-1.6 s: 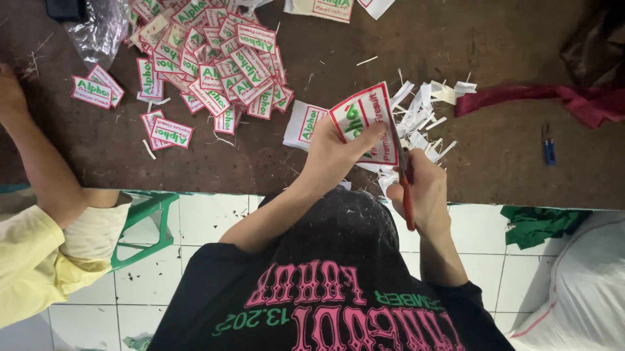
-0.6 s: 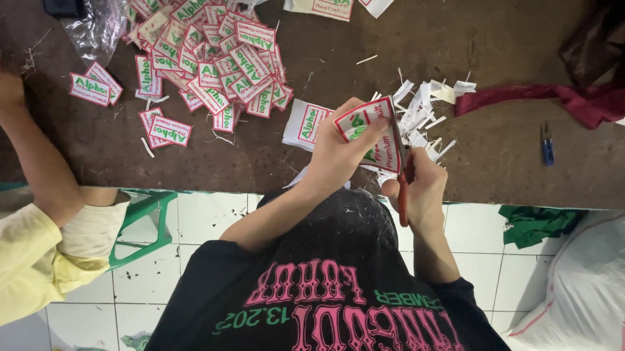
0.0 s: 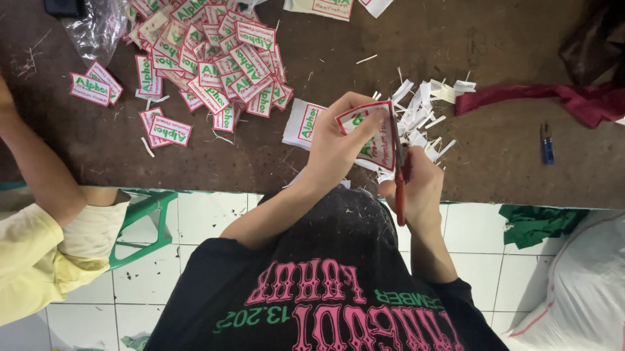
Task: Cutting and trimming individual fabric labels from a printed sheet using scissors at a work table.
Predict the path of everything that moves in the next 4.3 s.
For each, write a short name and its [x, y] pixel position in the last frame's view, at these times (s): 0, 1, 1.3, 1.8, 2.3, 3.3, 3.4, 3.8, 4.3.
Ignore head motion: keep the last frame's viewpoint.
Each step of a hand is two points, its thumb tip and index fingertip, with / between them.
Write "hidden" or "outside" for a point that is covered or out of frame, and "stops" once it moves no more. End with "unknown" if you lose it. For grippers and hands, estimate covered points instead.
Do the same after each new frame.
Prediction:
red-handled scissors: [398, 171] [408, 163] [406, 170] [396, 164] [438, 152] [428, 157] [423, 163] [380, 191] [376, 192]
red-bordered Alpha fabric label: [371, 134] [366, 129] [361, 120] [370, 130] [360, 118] [301, 102] [268, 86] [251, 79] [251, 79]
white fabric sheet of Alpha labels: [307, 125] [307, 125] [307, 125] [307, 125] [307, 125] [307, 125] [307, 125] [322, 121] [337, 121]
left hand: [382, 117]/[381, 112] [369, 109]/[371, 106] [364, 103]/[365, 97] [377, 114]/[374, 114] [351, 96]/[361, 100] [287, 107]/[285, 103] [255, 96]/[240, 81] [307, 141]/[285, 121] [323, 124]/[309, 122]
right hand: [376, 198]/[400, 171] [397, 188]/[393, 173] [389, 188]/[395, 165] [374, 189]/[399, 169] [433, 147]/[398, 158] [405, 156]/[398, 176] [405, 162]/[397, 182] [367, 197]/[388, 209] [363, 190]/[381, 206]

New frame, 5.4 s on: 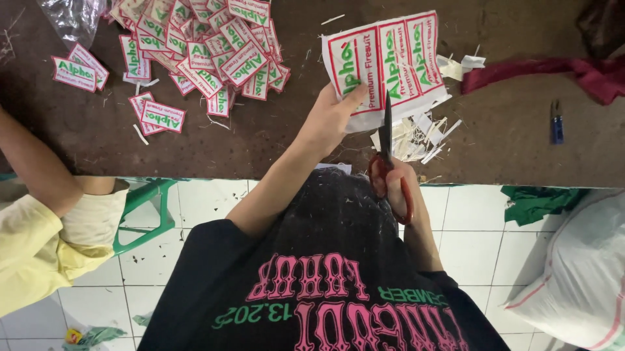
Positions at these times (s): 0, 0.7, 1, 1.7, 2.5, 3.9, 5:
white fabric sheet of Alpha labels: [386, 68] [379, 64] [380, 63] [372, 61] [376, 77] [379, 81] [413, 94]
left hand: [367, 85]/[372, 75] [358, 82]/[364, 70] [358, 78]/[364, 66] [353, 77]/[359, 65] [366, 91]/[368, 77] [374, 100]/[374, 87] [383, 109]/[377, 98]
right hand: [397, 169]/[372, 182] [397, 172]/[369, 183] [369, 174]/[374, 163] [386, 172]/[372, 176] [395, 179]/[366, 174] [390, 174]/[365, 172] [393, 178]/[369, 179]

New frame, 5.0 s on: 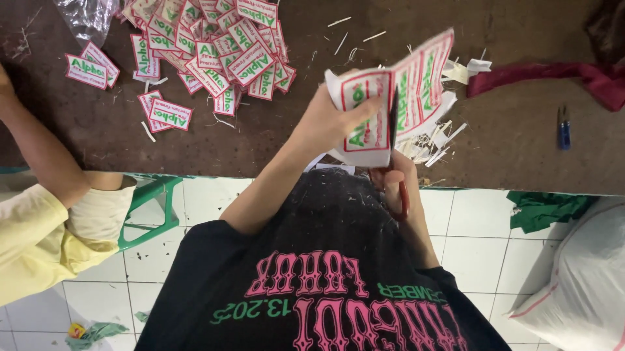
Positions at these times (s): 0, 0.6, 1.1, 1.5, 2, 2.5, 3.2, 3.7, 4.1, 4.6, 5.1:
red-handled scissors: [394, 151] [389, 152] [393, 149] [392, 151] [394, 141] [392, 137] [391, 144] [426, 145] [425, 142] [415, 122] [432, 124]
white fabric sheet of Alpha labels: [415, 90] [400, 54] [424, 75] [418, 65] [425, 80] [422, 82] [381, 73] [392, 100] [300, 114] stops
red-bordered Alpha fabric label: [364, 117] [358, 118] [366, 125] [364, 125] [366, 126] [365, 128] [358, 132] [349, 128] [340, 120] [354, 155] [354, 107]
left hand: [386, 106]/[380, 95] [379, 92]/[375, 90] [384, 99]/[373, 103] [381, 101]/[373, 106] [385, 103]/[375, 109] [382, 108]/[372, 110] [375, 109]/[370, 113] [361, 115]/[356, 108] [357, 110]/[350, 100] [361, 108]/[378, 123] [380, 136]/[386, 112]
right hand: [395, 176]/[371, 178] [381, 168]/[377, 172] [383, 164]/[369, 160] [392, 170]/[370, 174] [382, 153]/[368, 162] [380, 144]/[365, 165] [401, 164]/[377, 178] [457, 165]/[396, 162] [422, 161]/[403, 164] [382, 132]/[381, 133] [403, 123]/[391, 135]

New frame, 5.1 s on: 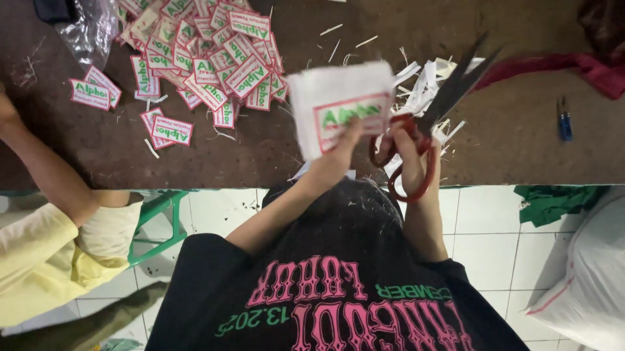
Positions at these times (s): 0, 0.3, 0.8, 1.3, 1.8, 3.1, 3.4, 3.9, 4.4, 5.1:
red-handled scissors: [424, 127] [378, 151] [390, 159] [390, 157] [386, 156] [393, 148] [397, 150] [398, 158] [393, 176] [398, 161]
red-bordered Alpha fabric label: [347, 115] [336, 103] [330, 94] [336, 104] [333, 109] [351, 123] [354, 127] [353, 82] [338, 73] [346, 87]
left hand: [374, 141]/[379, 118] [368, 99]/[368, 92] [362, 96]/[362, 123] [372, 110]/[367, 96] [376, 111]/[375, 102] [383, 127]/[383, 118] [385, 126]/[386, 119] [372, 111]/[376, 115] [369, 102]/[360, 101] [379, 125]/[368, 116]
right hand: [396, 127]/[384, 139] [378, 156]/[358, 170] [397, 170]/[369, 174] [395, 176]/[378, 178] [394, 180]/[383, 186] [399, 176]/[372, 181] [393, 160]/[378, 183] [418, 162]/[373, 174] [414, 188]/[374, 183] [422, 177]/[375, 175]

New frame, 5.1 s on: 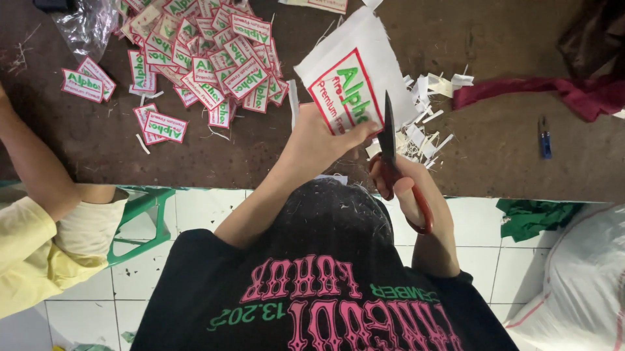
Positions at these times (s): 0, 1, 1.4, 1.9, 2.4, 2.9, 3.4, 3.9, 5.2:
red-bordered Alpha fabric label: [346, 90] [345, 91] [344, 90] [340, 90] [343, 98] [355, 114] [356, 122] [357, 125] [364, 145]
left hand: [375, 128]/[365, 119] [372, 126]/[362, 124] [372, 120]/[362, 124] [367, 126]/[356, 126] [373, 135]/[363, 128] [380, 127]/[374, 123] [380, 133]/[376, 126] [373, 121]/[369, 114] [381, 118]/[375, 110]
right hand: [414, 179]/[368, 178] [410, 188]/[373, 190] [415, 195]/[372, 184] [395, 192]/[374, 186] [395, 191]/[373, 189] [395, 193]/[369, 186] [400, 193]/[365, 184] [389, 190]/[373, 189] [369, 175]/[371, 182]

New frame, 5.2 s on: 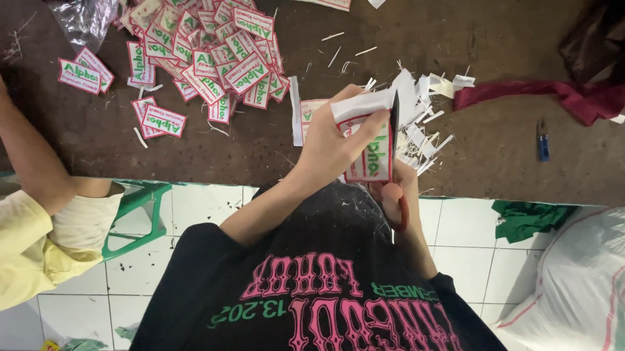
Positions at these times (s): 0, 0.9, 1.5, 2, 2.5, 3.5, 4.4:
red-handled scissors: [394, 166] [396, 158] [397, 176] [394, 176] [396, 177] [388, 173] [383, 176]
red-bordered Alpha fabric label: [368, 144] [368, 159] [342, 134] [339, 146] [338, 149] [336, 154] [335, 170]
left hand: [387, 117]/[381, 109] [392, 127]/[390, 124] [354, 121]/[352, 131] [354, 133]/[356, 135] [355, 136]/[356, 138] [353, 129]/[352, 139] [354, 146]/[357, 148]
right hand: [371, 175]/[373, 182] [405, 174]/[364, 174] [428, 197]/[377, 192] [411, 200]/[380, 196] [401, 204]/[383, 195] [397, 203]/[378, 195] [386, 202]/[377, 194]

